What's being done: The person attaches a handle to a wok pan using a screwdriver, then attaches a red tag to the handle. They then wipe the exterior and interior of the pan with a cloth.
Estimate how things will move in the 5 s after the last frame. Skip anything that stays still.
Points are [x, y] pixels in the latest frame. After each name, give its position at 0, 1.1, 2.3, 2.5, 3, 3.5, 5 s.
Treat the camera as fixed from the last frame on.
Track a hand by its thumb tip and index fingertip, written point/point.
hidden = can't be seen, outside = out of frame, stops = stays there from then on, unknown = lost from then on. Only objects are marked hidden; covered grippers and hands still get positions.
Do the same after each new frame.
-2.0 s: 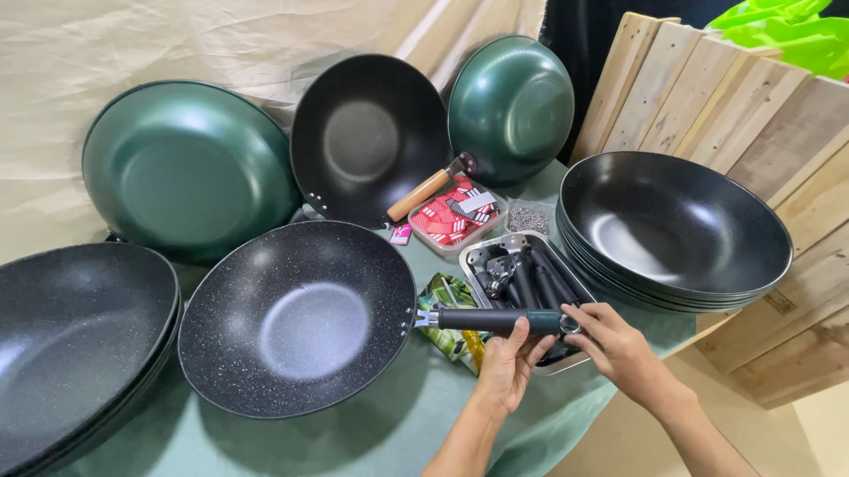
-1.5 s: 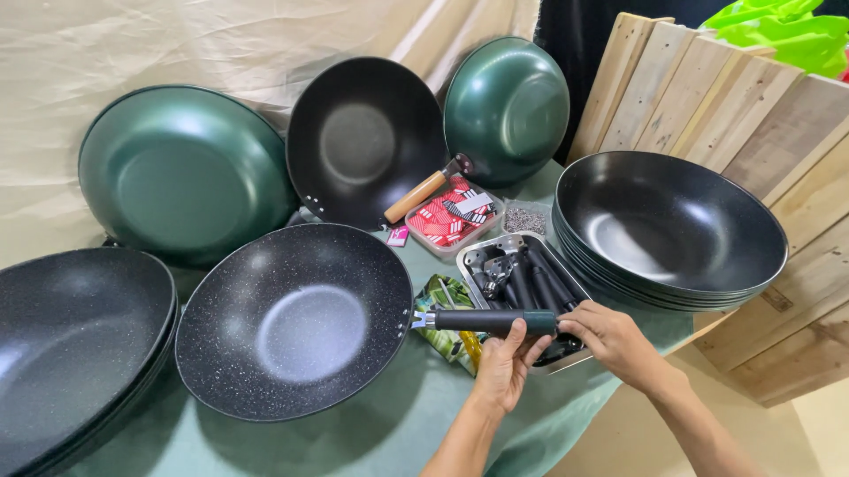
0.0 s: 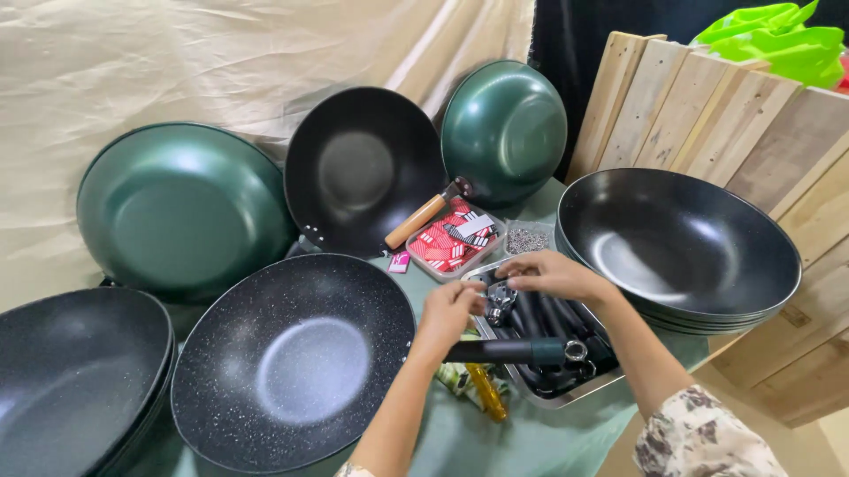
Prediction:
red tag with white back: hidden [457, 248] [482, 262] [471, 295] [443, 444] [434, 471] [432, 460]
small metal ball chain: hidden hidden [516, 229] [516, 257] [460, 397] [452, 433] [445, 421]
left hand: [474, 291]/[484, 286] [455, 248]/[454, 246] [480, 257]/[481, 263] [464, 272]/[479, 276] [450, 420]/[466, 410] [431, 440]/[444, 448] [427, 455]/[403, 401]
right hand: [505, 286]/[494, 276] [485, 232]/[480, 233] [517, 226]/[518, 216] [525, 262]/[524, 246] [471, 397]/[461, 382] [456, 428]/[450, 415] [448, 424]/[443, 397]

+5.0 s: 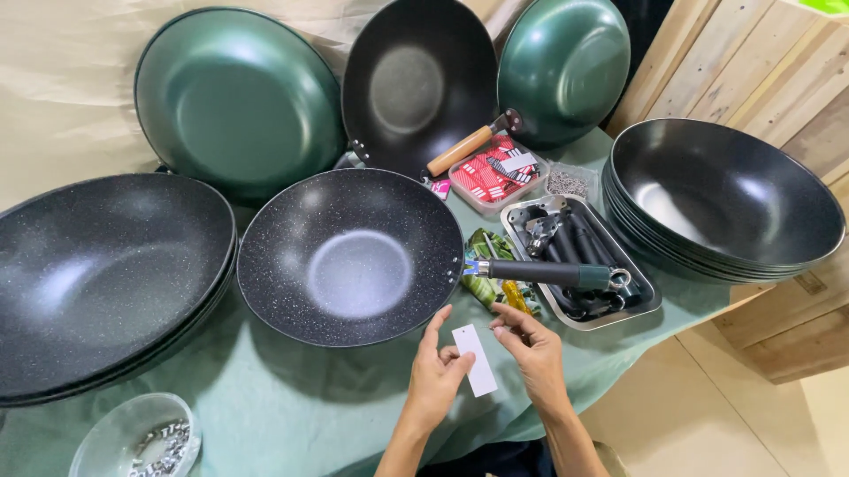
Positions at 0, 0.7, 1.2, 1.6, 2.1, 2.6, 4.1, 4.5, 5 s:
red tag with white back: [475, 360] [478, 363] [478, 361] [476, 360] [487, 367] [486, 355] [600, 300] [593, 304] [600, 312]
small metal ball chain: [494, 327] [475, 337] [476, 341] [477, 341] [483, 346] [485, 347] [611, 291] [603, 288] [611, 288]
left hand: [471, 356]/[450, 309] [484, 361]/[477, 339] [480, 357]/[477, 337] [480, 358]/[477, 335] [478, 355]/[484, 344] [480, 356]/[482, 351] [587, 296]/[583, 295] [580, 295]/[577, 293] [590, 295]/[585, 293]
right hand: [496, 330]/[493, 308] [477, 343]/[473, 322] [480, 343]/[477, 319] [482, 346]/[477, 317] [488, 351]/[491, 315] [490, 353]/[489, 325] [627, 292]/[625, 283] [625, 280]/[620, 266] [631, 293]/[635, 258]

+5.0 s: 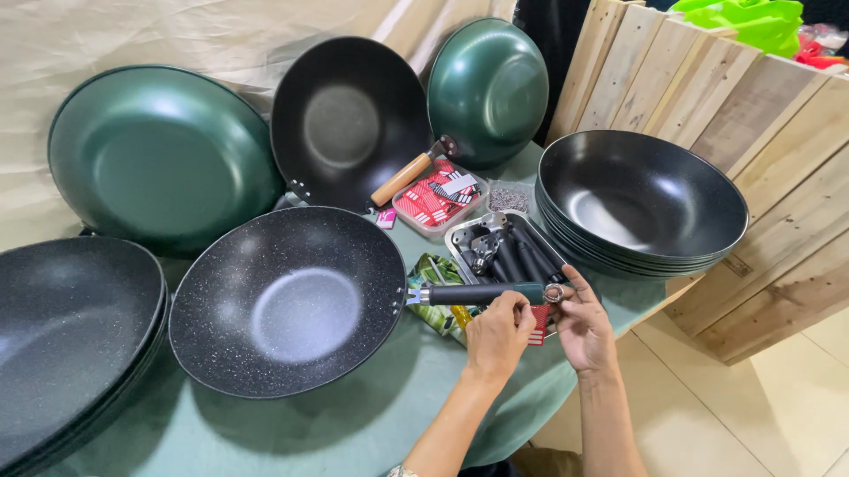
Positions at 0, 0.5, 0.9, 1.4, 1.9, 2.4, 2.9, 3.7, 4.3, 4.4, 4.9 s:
red tag with white back: [537, 325] [537, 324] [534, 333] [540, 329] [547, 333] [554, 339] [553, 320] [547, 332] [548, 327] hidden hidden
left hand: [527, 310]/[522, 308] [528, 310]/[524, 307] [527, 310]/[525, 308] [529, 314]/[524, 311] [548, 311]/[541, 312] [553, 300]/[556, 295] [548, 305]/[548, 273] [543, 304]/[532, 269] [550, 305]/[537, 266] stops
right hand: [564, 303]/[565, 268] [549, 301]/[567, 269] [555, 302]/[562, 287] [560, 312]/[559, 308] [563, 306]/[561, 294] [562, 304]/[588, 275] [557, 303]/[591, 274] [557, 307]/[592, 277] [560, 307]/[605, 276] [559, 306]/[614, 271] [555, 301]/[555, 292]

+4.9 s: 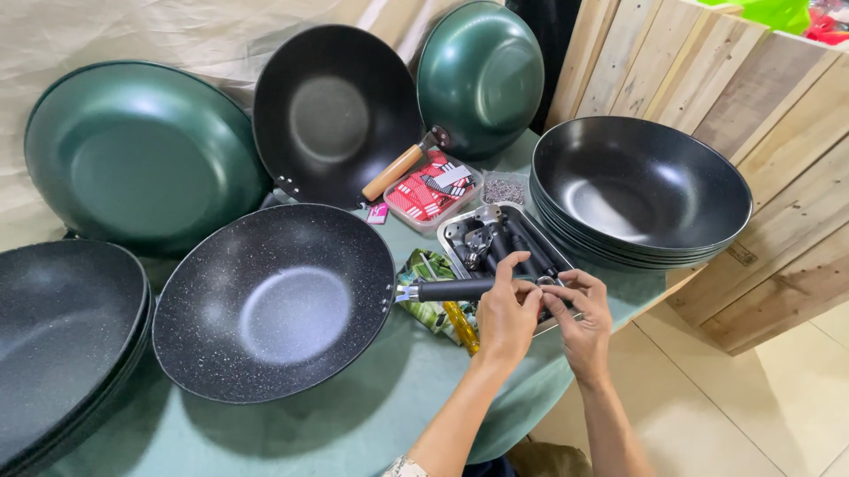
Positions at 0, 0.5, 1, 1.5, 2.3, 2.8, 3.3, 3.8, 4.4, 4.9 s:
left hand: [537, 295]/[528, 256] [544, 285]/[555, 258] [541, 286]/[562, 257] [540, 285]/[564, 258] [538, 292]/[544, 248] stops

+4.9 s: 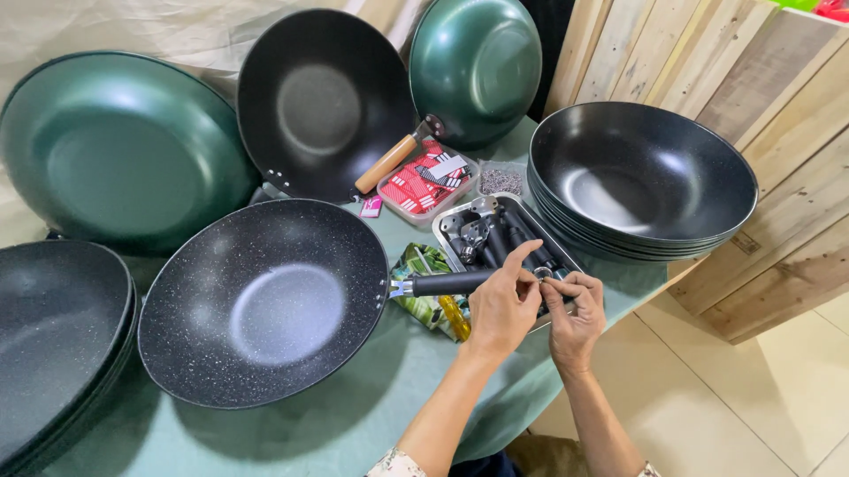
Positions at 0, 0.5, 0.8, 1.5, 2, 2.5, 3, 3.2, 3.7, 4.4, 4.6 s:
left hand: [536, 289]/[540, 244] [535, 289]/[540, 243] [536, 288]/[542, 243] [536, 281]/[556, 246] [536, 279]/[553, 256] [534, 283]/[535, 243] [539, 279]/[529, 229] [535, 280]/[521, 227] [532, 280]/[511, 227] [530, 279]/[534, 232] [534, 275]/[549, 237]

